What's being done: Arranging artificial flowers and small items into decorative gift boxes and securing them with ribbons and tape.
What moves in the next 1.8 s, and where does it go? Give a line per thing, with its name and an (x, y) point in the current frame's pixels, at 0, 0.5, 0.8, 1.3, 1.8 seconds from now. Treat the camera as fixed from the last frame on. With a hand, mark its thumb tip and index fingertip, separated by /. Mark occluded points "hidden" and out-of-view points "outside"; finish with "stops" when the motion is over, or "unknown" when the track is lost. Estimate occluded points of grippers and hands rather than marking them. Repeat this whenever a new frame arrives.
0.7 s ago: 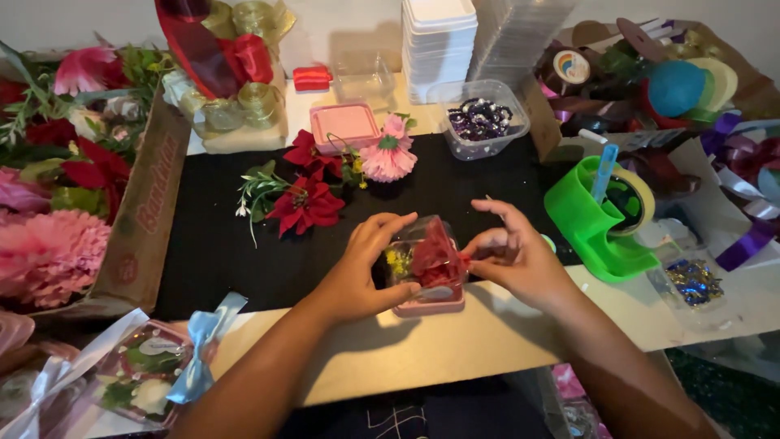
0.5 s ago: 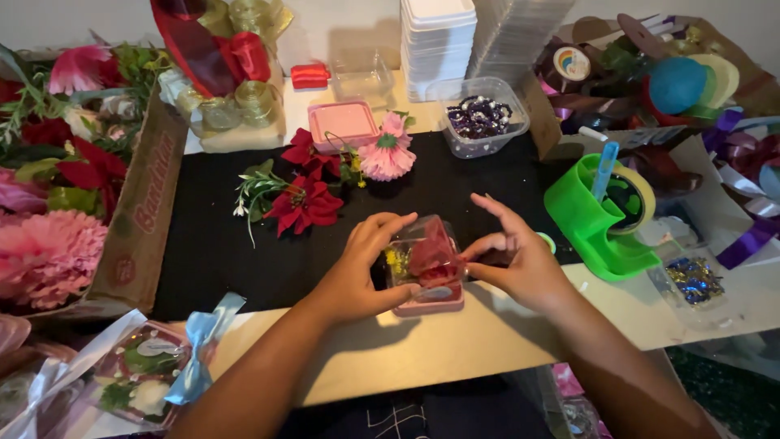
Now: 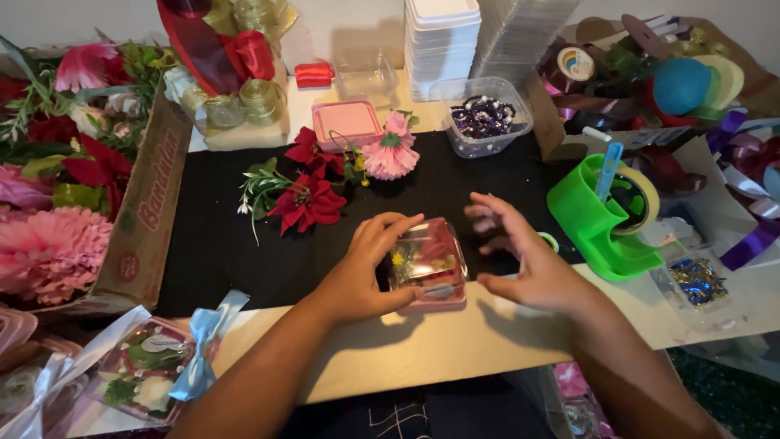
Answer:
right hand: (474, 281)/(477, 196) (463, 303)/(449, 222) (455, 309)/(445, 227) (461, 310)/(451, 223) (461, 313)/(455, 220)

